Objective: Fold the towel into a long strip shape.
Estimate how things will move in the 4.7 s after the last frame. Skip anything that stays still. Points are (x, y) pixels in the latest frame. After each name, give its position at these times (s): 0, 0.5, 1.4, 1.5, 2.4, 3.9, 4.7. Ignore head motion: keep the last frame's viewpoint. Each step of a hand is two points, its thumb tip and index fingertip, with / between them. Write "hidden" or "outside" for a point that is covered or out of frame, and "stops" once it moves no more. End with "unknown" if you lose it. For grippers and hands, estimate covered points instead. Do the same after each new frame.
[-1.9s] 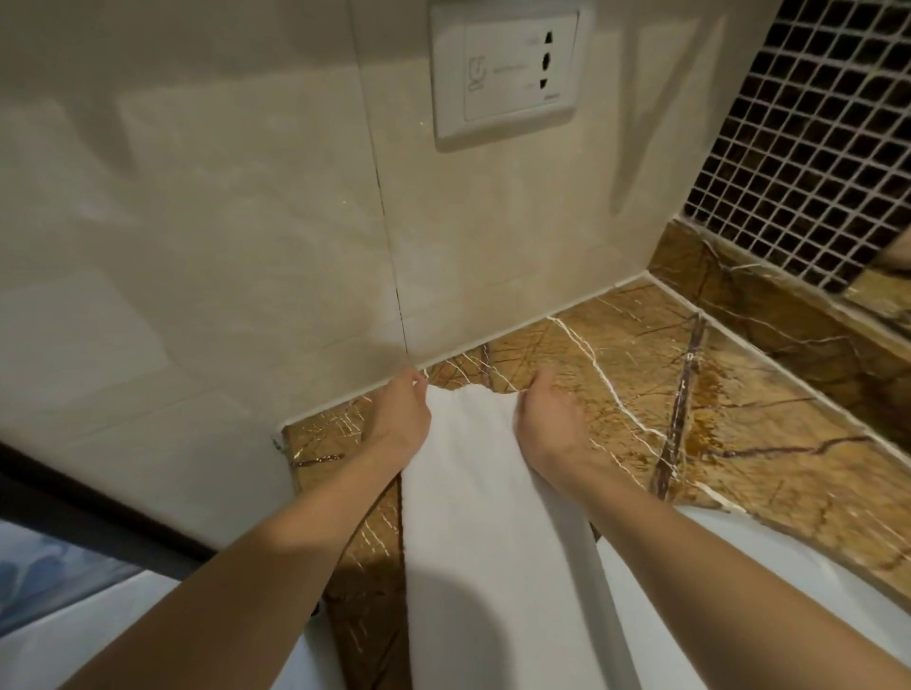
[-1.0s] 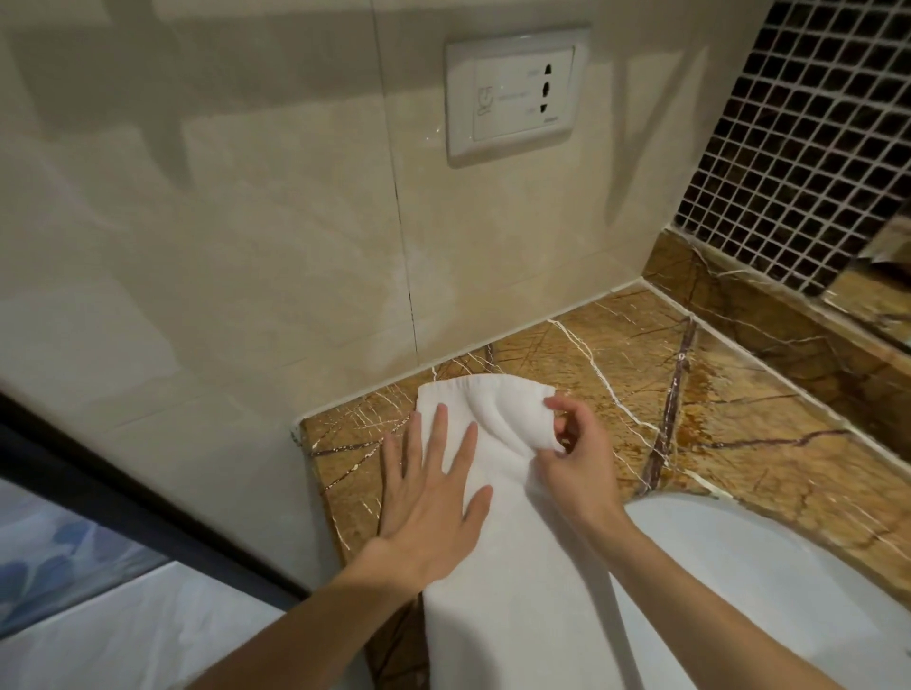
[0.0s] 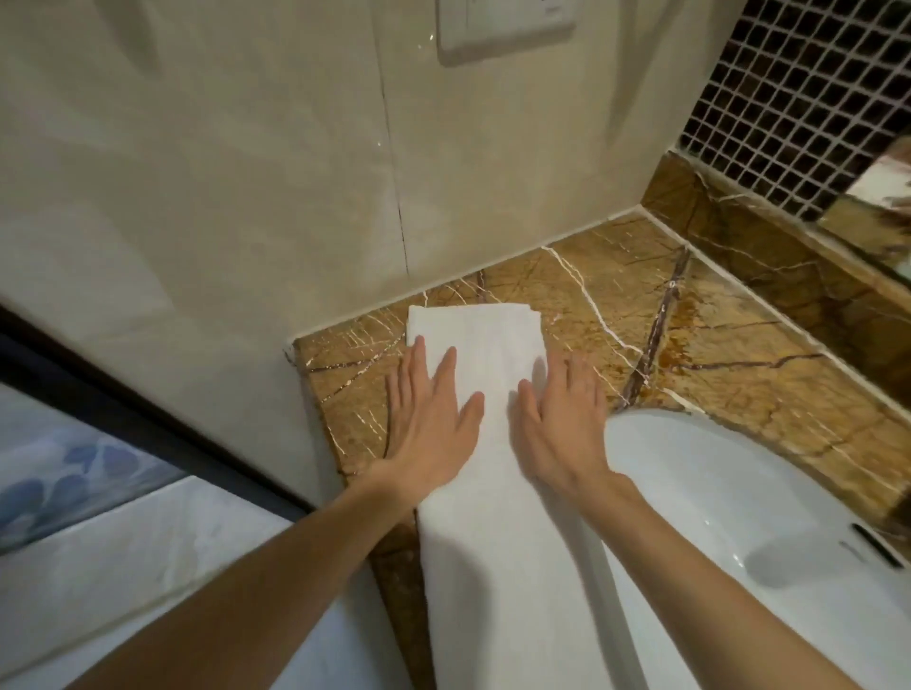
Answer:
long white towel: (512, 569) (525, 638) outside outside outside stops
left hand: (476, 391)/(451, 344) (494, 507)/(481, 436) (527, 663)/(474, 566) outside/(500, 629) outside outside outside
right hand: (528, 379)/(547, 349) (557, 521)/(573, 505) (610, 654)/(622, 623) outside/(646, 669) outside outside outside

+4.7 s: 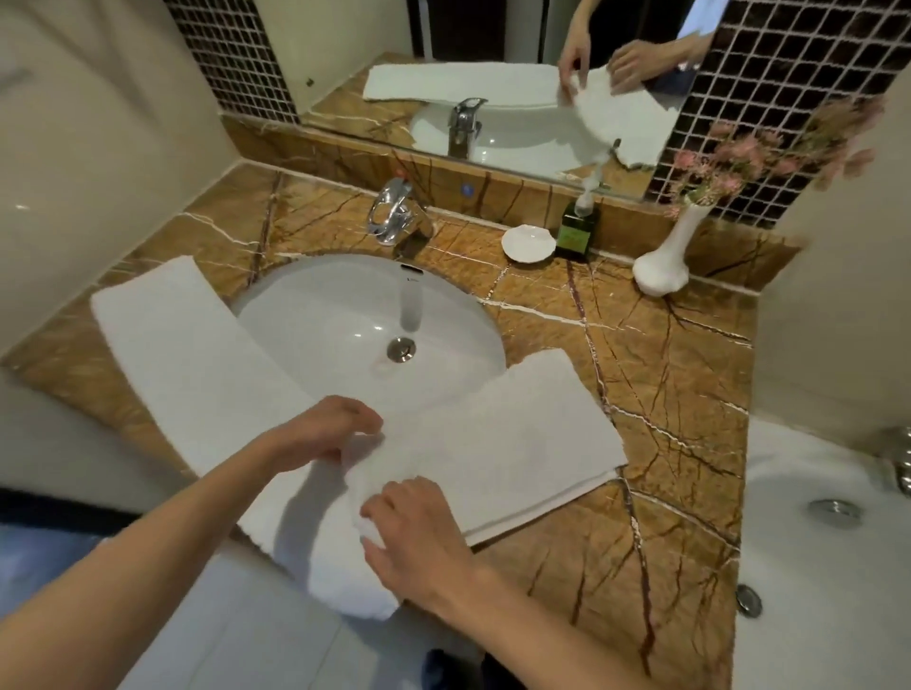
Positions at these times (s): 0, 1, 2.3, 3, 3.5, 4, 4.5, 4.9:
white hand towel: (491, 448) (466, 479) (337, 400) (243, 413) (222, 352) (260, 385) (273, 396) (280, 399)
left hand: (378, 430)/(382, 433) (511, 413)/(509, 401) (80, 308)/(125, 291) outside outside (65, 289)/(56, 278) (103, 297)/(109, 299) (88, 293)/(104, 300)
right hand: (368, 536)/(373, 513) (586, 424)/(610, 399) (266, 320)/(235, 291) outside (13, 237)/(17, 220) (151, 270)/(141, 254) (160, 259)/(164, 269) (172, 260)/(171, 261)

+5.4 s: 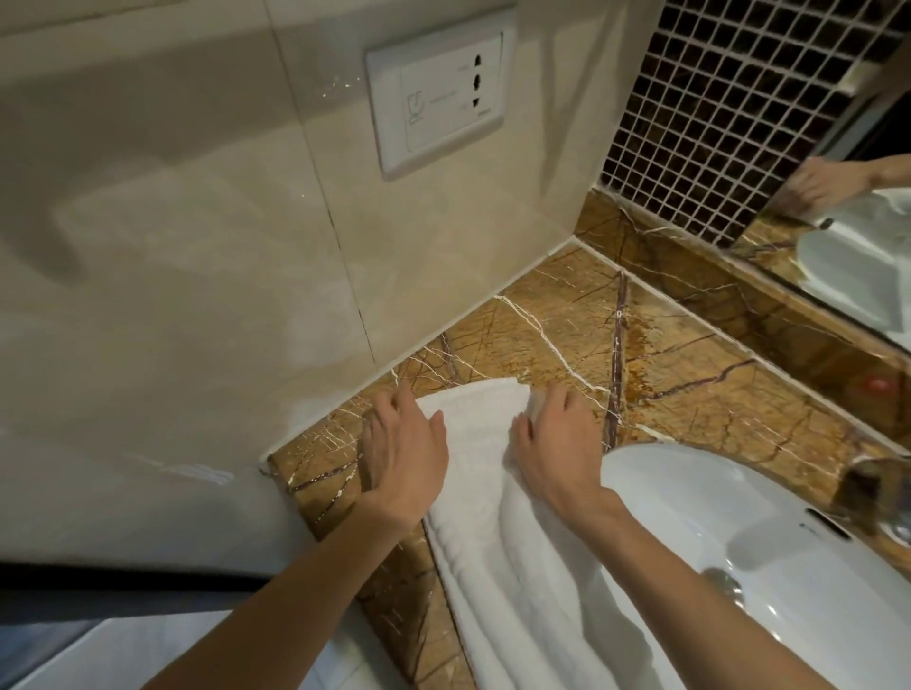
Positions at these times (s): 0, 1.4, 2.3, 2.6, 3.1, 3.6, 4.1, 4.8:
white hand towel: (527, 576) (518, 579) (523, 590) (530, 592) (554, 593) (591, 606) (582, 627) (560, 652)
left hand: (432, 407)/(400, 380) (566, 535)/(534, 475) (588, 617)/(556, 548) (592, 619)/(556, 549) (599, 625)/(561, 551) outside/(602, 670) outside outside
right hand: (527, 413)/(544, 392) (708, 672)/(680, 637) outside outside outside outside outside outside

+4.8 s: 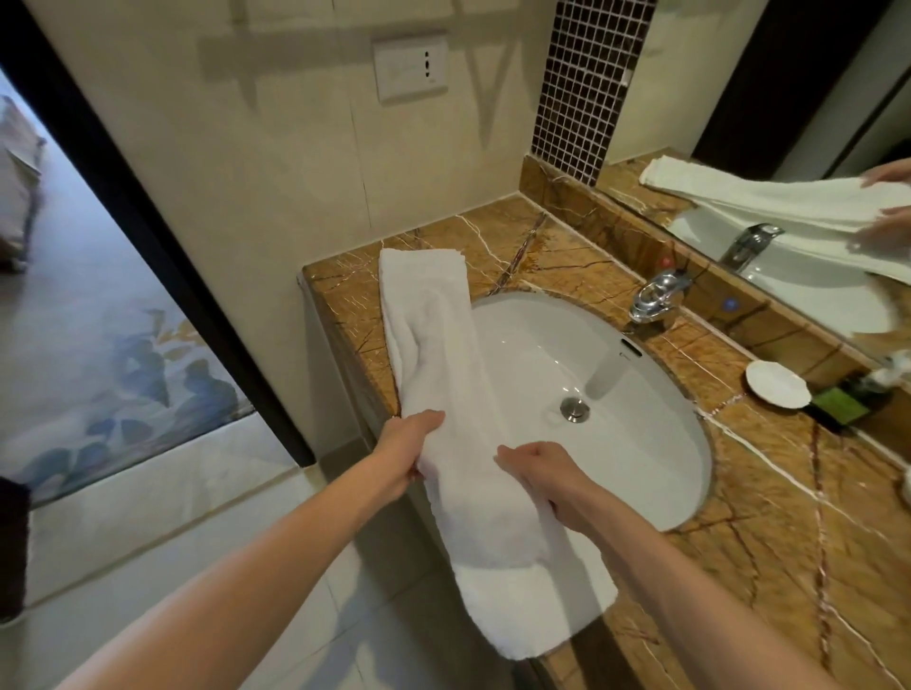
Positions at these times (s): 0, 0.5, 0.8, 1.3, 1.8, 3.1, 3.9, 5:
left hand: (442, 415)/(433, 420) (450, 446)/(454, 452) (445, 477)/(465, 484) (482, 520)/(479, 506) (496, 577)/(495, 568) (503, 531)/(486, 477) (457, 420)/(441, 381) (408, 348)/(397, 330)
right hand: (492, 451)/(503, 463) (515, 456)/(509, 471) (532, 446)/(543, 485) (539, 483)/(573, 515) (564, 530)/(603, 548) (542, 537)/(542, 489) (466, 476)/(473, 433) (467, 349)/(477, 346)

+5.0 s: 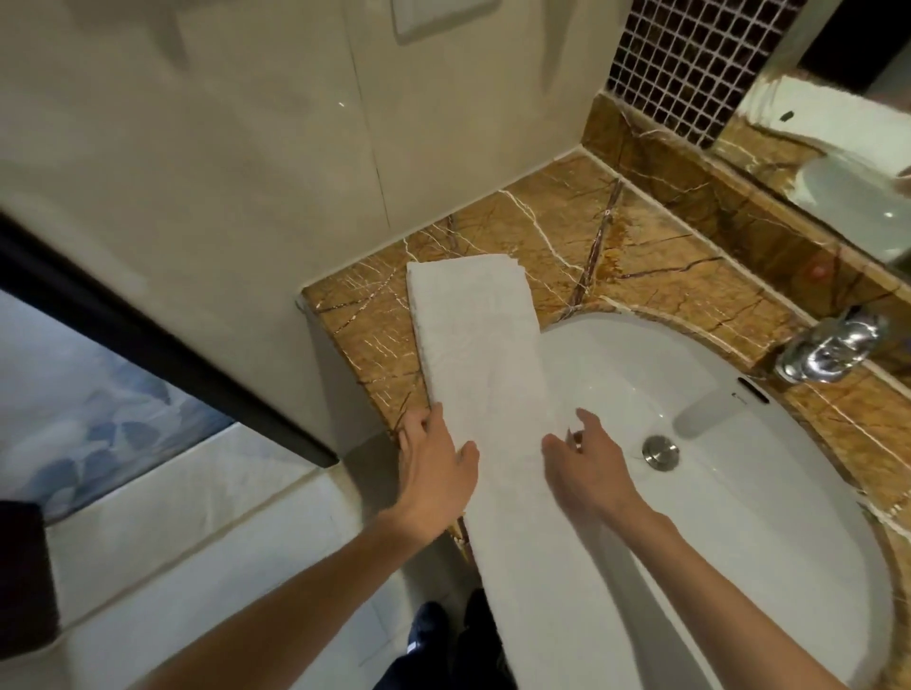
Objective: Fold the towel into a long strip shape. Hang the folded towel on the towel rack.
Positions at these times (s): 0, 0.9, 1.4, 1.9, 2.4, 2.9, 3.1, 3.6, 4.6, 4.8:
white hand towel: (505, 455) (540, 438) (542, 340) (540, 86) hidden hidden hidden outside outside outside
left hand: (467, 438)/(447, 403) (515, 406)/(556, 406) (545, 246)/(558, 239) outside unknown
right hand: (549, 433)/(558, 418) (607, 429)/(585, 459) (623, 282)/(592, 287) outside unknown

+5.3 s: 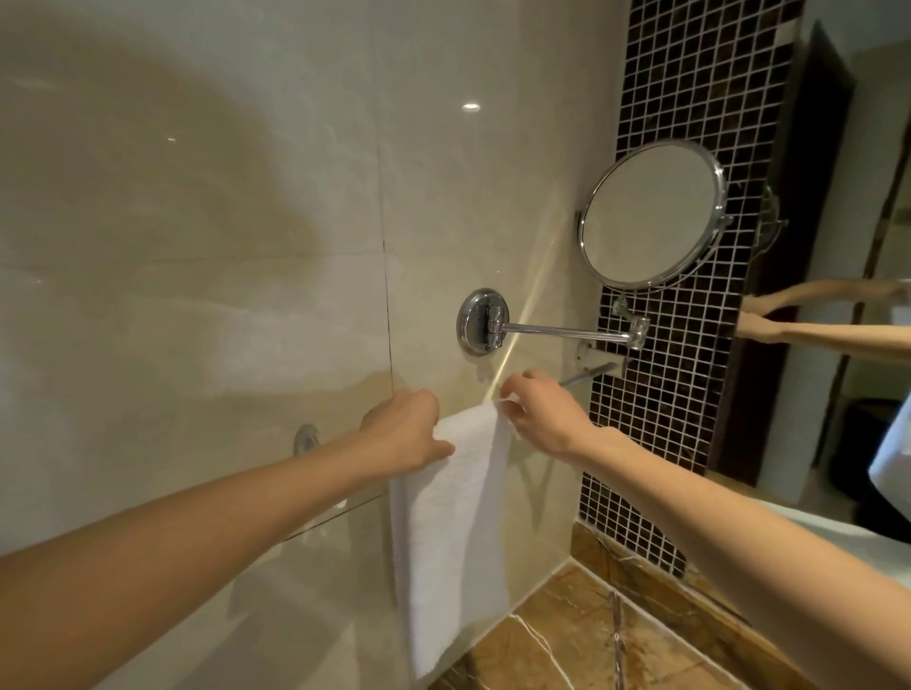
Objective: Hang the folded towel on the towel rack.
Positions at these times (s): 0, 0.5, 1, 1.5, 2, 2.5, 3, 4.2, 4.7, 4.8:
white hand towel: (455, 534) (467, 539) (455, 528) (472, 558) (453, 526) (459, 526) (452, 513) stops
left hand: (450, 442)/(419, 434) (451, 437)/(424, 440) (440, 451)/(411, 438) (467, 442)/(462, 420) (440, 625)/(434, 614) (464, 686)/(442, 661) (452, 668)/(448, 669) (438, 657)/(428, 682) (437, 661)/(426, 666) (437, 662)/(430, 670)
right hand: (502, 400)/(499, 396) (483, 405)/(476, 408) (472, 423)/(472, 417) (473, 422)/(462, 411) (447, 430)/(441, 413) (446, 424)/(446, 421) (447, 422)/(436, 411) (447, 437)/(439, 416) stops

